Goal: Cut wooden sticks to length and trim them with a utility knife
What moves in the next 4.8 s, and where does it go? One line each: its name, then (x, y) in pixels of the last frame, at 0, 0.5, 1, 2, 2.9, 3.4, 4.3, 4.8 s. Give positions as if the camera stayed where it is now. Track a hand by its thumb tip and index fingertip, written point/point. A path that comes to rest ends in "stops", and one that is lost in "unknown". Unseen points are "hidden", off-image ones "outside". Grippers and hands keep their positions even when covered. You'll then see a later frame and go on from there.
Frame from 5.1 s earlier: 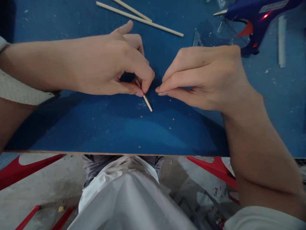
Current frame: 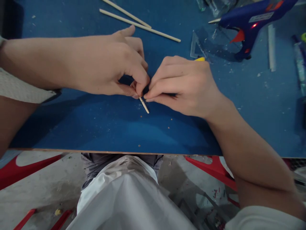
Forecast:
short wooden stick: (141, 99) (141, 98) (141, 98) (155, 79) (158, 79) (151, 75) (142, 67) (143, 86)
yellow utility knife with dark blade: (175, 95) (174, 95) (178, 93) (186, 88) (186, 88) (186, 88) (189, 88) (182, 77)
left hand: (150, 88)/(136, 98) (151, 88)/(136, 98) (151, 91)/(133, 100) (153, 75)/(143, 80) (159, 81)/(147, 93) (161, 81)/(142, 91) (147, 67)/(131, 67) (150, 69)/(135, 80)
right hand: (145, 91)/(146, 100) (148, 92)/(147, 100) (158, 85)/(158, 92) (153, 86)/(153, 89) (160, 84)/(153, 91) (157, 84)/(151, 92) (176, 105)/(176, 96) (165, 86)/(160, 90)

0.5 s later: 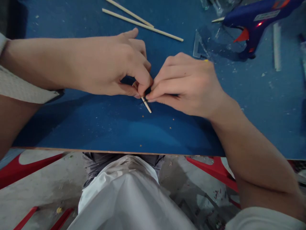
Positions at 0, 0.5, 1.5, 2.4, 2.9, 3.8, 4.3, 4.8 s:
short wooden stick: (142, 98) (142, 98) (156, 79) (159, 79) (153, 76) (144, 67) (144, 86) (138, 89)
yellow utility knife with dark blade: (175, 96) (179, 93) (187, 88) (187, 88) (187, 88) (191, 88) (184, 77) (145, 83)
left hand: (152, 89)/(137, 99) (153, 91)/(134, 100) (154, 75)/(144, 80) (161, 81)/(149, 94) (163, 81)/(144, 92) (149, 68)/(132, 67) (152, 69)/(136, 80) (142, 80)/(123, 78)
right hand: (149, 92)/(148, 101) (159, 86)/(160, 92) (155, 86)/(154, 89) (162, 85)/(155, 91) (158, 84)/(153, 92) (178, 106)/(177, 97) (166, 86)/(162, 90) (153, 88)/(148, 88)

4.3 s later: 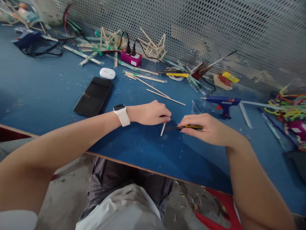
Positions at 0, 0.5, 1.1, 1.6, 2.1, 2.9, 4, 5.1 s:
yellow utility knife with dark blade: (189, 127) (166, 125) hidden hidden hidden hidden hidden (170, 127)
left hand: (170, 118)/(159, 122) (162, 122)/(151, 119) (163, 122)/(150, 120) (164, 120)/(151, 121) (165, 121)/(151, 121) (165, 121)/(151, 121) (166, 122)/(152, 121) (164, 125)/(149, 121)
right hand: (179, 129)/(175, 130) (170, 128)/(165, 127) (168, 127)/(166, 126) (168, 126)/(165, 125) (168, 126)/(165, 125) (167, 126)/(163, 126) (169, 127)/(166, 127) (173, 126)/(171, 128)

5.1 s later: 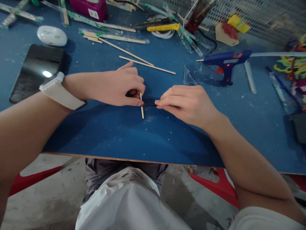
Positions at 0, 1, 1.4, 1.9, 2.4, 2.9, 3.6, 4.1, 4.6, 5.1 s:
yellow utility knife with dark blade: (153, 105) hidden hidden (152, 107) (148, 108) (153, 104) (169, 101) stops

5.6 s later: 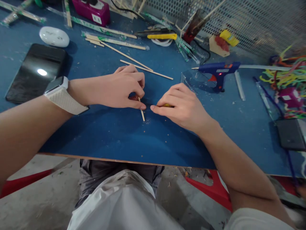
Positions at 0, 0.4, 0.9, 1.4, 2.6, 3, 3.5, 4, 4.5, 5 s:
yellow utility knife with dark blade: (168, 105) (168, 105) (168, 105) (170, 102) (167, 107) (169, 103) (171, 103) (171, 102) (153, 103) hidden
left hand: (148, 106)/(130, 104) (148, 107)/(130, 104) (148, 108)/(132, 105) (149, 107)/(131, 105) (148, 107)/(133, 105) (148, 105)/(133, 105) (149, 107)/(134, 105) (149, 106)/(136, 103) (149, 106)/(135, 103) (148, 101)/(138, 103)

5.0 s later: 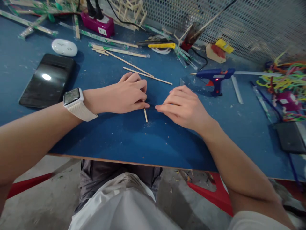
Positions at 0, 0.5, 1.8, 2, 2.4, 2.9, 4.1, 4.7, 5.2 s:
yellow utility knife with dark blade: hidden hidden (170, 103) (166, 108) (173, 106) (169, 110) stops
right hand: (159, 107)/(155, 110) (158, 109)/(155, 112) (156, 107)/(152, 111) (154, 108)/(150, 112) (162, 104)/(158, 106) (153, 110)/(152, 109) stops

